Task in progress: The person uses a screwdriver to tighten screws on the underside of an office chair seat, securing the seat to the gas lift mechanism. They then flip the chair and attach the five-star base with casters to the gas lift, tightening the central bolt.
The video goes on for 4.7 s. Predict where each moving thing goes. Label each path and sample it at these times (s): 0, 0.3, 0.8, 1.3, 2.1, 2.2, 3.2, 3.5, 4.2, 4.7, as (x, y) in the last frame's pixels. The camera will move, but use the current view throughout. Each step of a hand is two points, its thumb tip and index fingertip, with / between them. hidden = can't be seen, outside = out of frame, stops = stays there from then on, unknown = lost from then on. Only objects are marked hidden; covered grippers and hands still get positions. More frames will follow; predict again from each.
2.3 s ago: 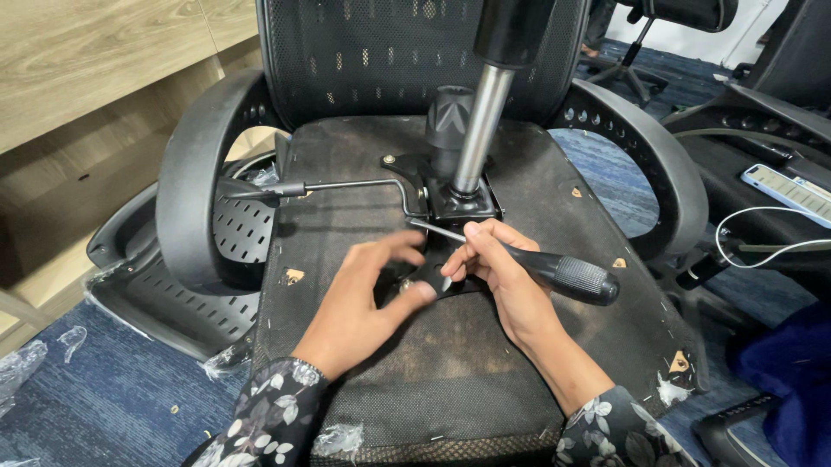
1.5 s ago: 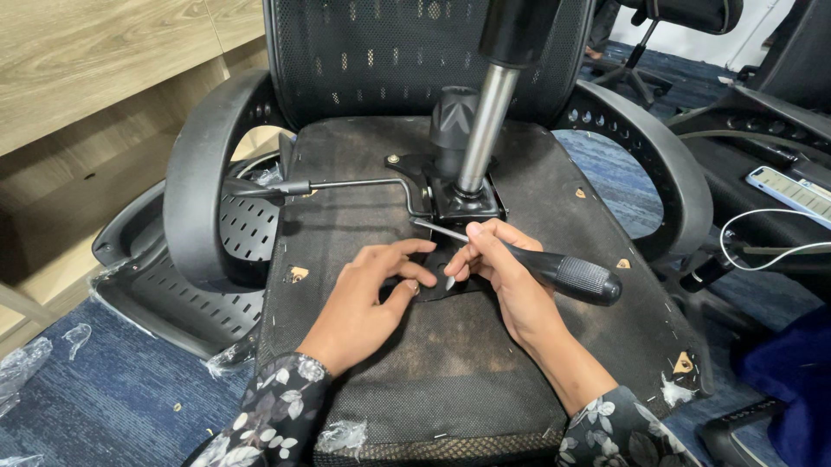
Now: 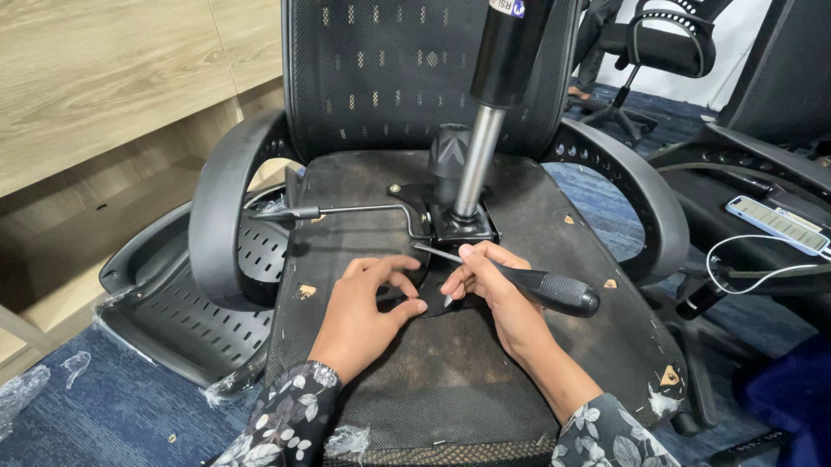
left hand: (418, 308)/(414, 269) (425, 309)/(427, 273) (425, 309)/(419, 265) (419, 309)/(417, 274) (429, 316)/(430, 281) (424, 309)/(424, 276) (417, 303)/(419, 274) (435, 314)/(431, 270) (420, 303)/(418, 279) (422, 304)/(419, 272)

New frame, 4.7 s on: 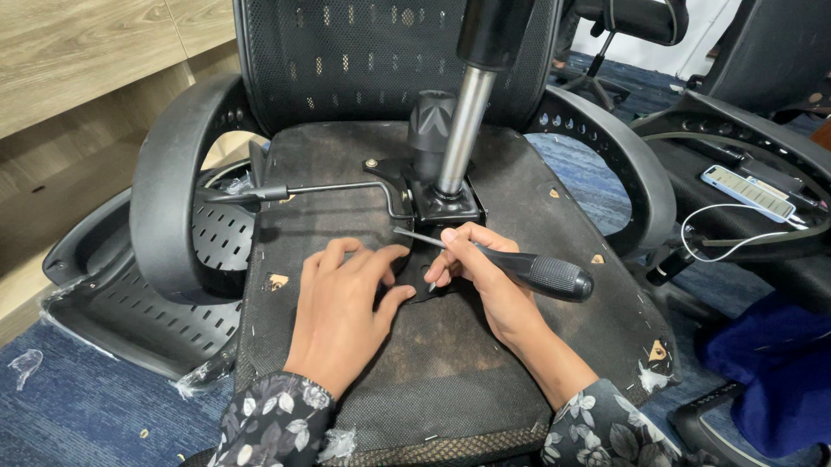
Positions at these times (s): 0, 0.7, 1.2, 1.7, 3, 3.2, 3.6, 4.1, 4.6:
left hand: (405, 291)/(401, 256) (402, 288)/(404, 262) (400, 289)/(402, 269) (402, 291)/(396, 261) (409, 297)/(411, 279) (401, 287)/(396, 266) (397, 288)/(402, 263) (399, 288)/(396, 258) (394, 286)/(394, 266)

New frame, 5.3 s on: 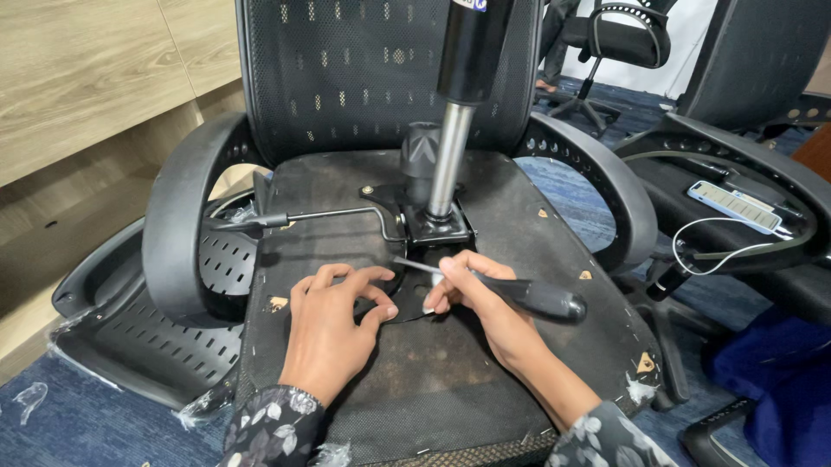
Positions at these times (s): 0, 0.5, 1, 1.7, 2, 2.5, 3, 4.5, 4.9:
black-handled screwdriver: (512, 291) (471, 326) (470, 315) (504, 258) (606, 195) outside outside outside outside
black office chair with five-star base: (435, 227) (435, 227) (435, 227) (435, 227) (435, 227) (365, 126) (379, 137) (351, 154) (373, 117)
left hand: (389, 308)/(392, 281) (416, 337)/(387, 264) (419, 320)/(401, 263) (422, 297)/(383, 261) outside/(629, 67) outside/(681, 13) (455, 76)/(488, 139) (328, 137)/(312, 141) (369, 113)/(344, 128)
right hand: (450, 263)/(440, 286) (429, 338)/(439, 302) (429, 320)/(441, 285) (481, 271)/(460, 236) (550, 216)/(538, 235) outside outside outside outside

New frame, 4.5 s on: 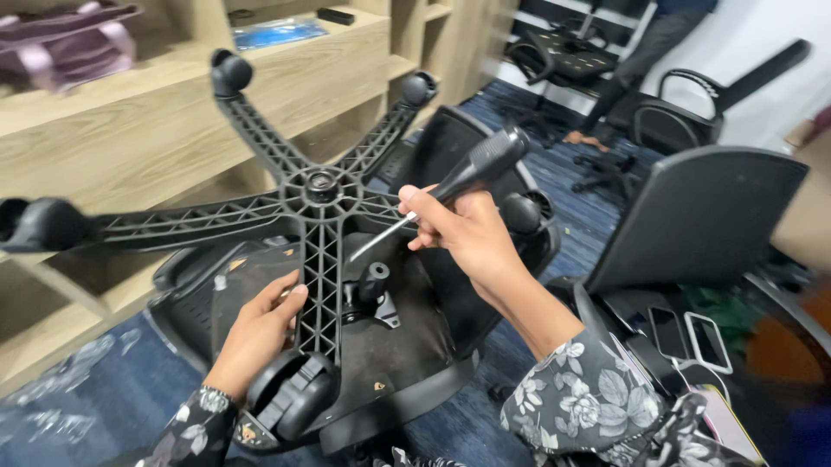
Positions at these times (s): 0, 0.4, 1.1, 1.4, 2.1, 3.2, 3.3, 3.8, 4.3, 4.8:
black-handled screwdriver: (448, 189) (393, 184) (347, 206) (338, 209) (337, 210) (347, 213) (341, 211) (340, 209) (336, 206) (343, 204)
black office chair with five-star base: (348, 259) (351, 260) (330, 254) stops
left hand: (304, 294)/(305, 278) (305, 316)/(309, 297) (350, 283)/(342, 269) (352, 279)/(346, 270) (355, 280)/(344, 274) (349, 279)/(345, 274) (345, 278)/(344, 270) (354, 286)/(346, 275) (343, 284)/(338, 264) (346, 287)/(337, 265)
right hand: (408, 195)/(404, 213) (351, 216)/(360, 235) (318, 235)/(314, 212) (325, 192)/(299, 133) (317, 189)/(314, 146) (321, 206)/(326, 153) (317, 212)/(320, 152) (322, 201)/(325, 142) (327, 194)/(303, 151) (307, 205)/(322, 162)

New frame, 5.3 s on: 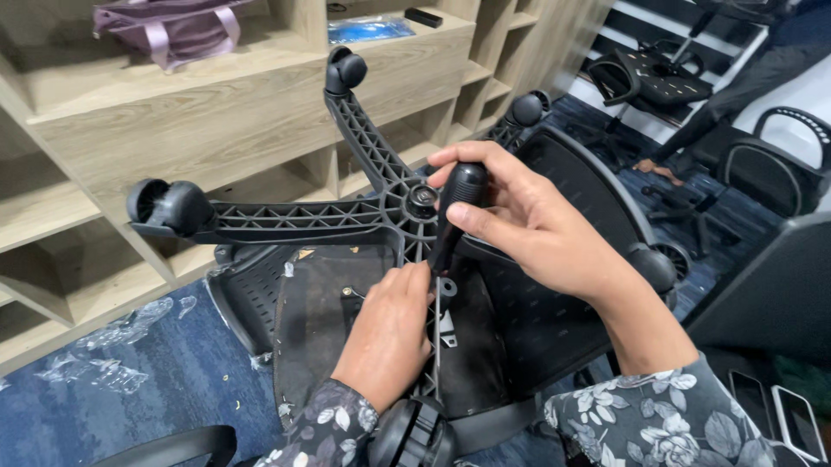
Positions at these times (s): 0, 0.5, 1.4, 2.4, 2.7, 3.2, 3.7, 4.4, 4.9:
black-handled screwdriver: (453, 218) (467, 221) (498, 219) (501, 222) (494, 228) (516, 251) (501, 255) (497, 234) (492, 242)
black office chair with five-star base: (415, 259) (415, 259) (431, 254) (426, 255) (428, 258) (434, 263) (420, 255) stops
left hand: (424, 311)/(428, 279) (437, 301)/(437, 283) (450, 318)/(449, 271) (455, 302)/(441, 279) (456, 288)/(451, 284) (466, 305)/(465, 296) (461, 298)/(462, 295) (452, 290)/(455, 276) (446, 285)/(444, 274)
right hand: (453, 213)/(436, 162) (451, 220)/(464, 156) (475, 229)/(500, 158) (480, 217)/(517, 163) (501, 232)/(518, 166) (483, 225)/(510, 219) (473, 248)/(495, 196) (471, 211)/(497, 191) (607, 154)/(641, 120)

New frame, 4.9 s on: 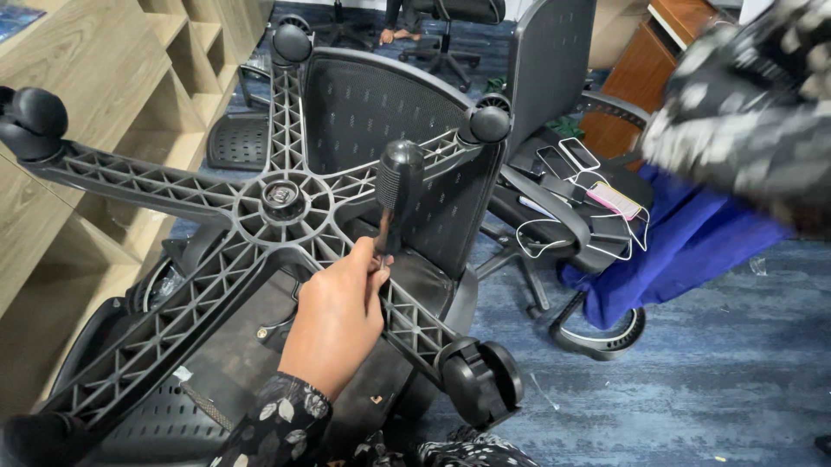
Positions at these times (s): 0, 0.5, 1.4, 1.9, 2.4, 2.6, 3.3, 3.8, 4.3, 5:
black-handled screwdriver: (393, 201) (388, 198) (370, 192) (370, 202) (382, 191) (380, 183) (377, 185) (384, 189) (383, 188) (373, 190)
left hand: (382, 272)/(372, 264) (377, 272)/(367, 263) (378, 266)/(381, 253) (378, 271)/(373, 265) (370, 260)/(375, 255) (375, 261)/(379, 248) (397, 272)/(373, 262) (399, 273)/(388, 255) (388, 267)/(385, 251) (385, 262)/(369, 247)
right hand: (477, 49)/outside (489, 21)/outside (379, 156)/(335, 118) (370, 175)/(346, 97) (372, 172)/(366, 112) (356, 173)/(351, 123) (351, 198)/(370, 113) (347, 201)/(355, 133) (351, 205)/(352, 134) (356, 201)/(361, 127)

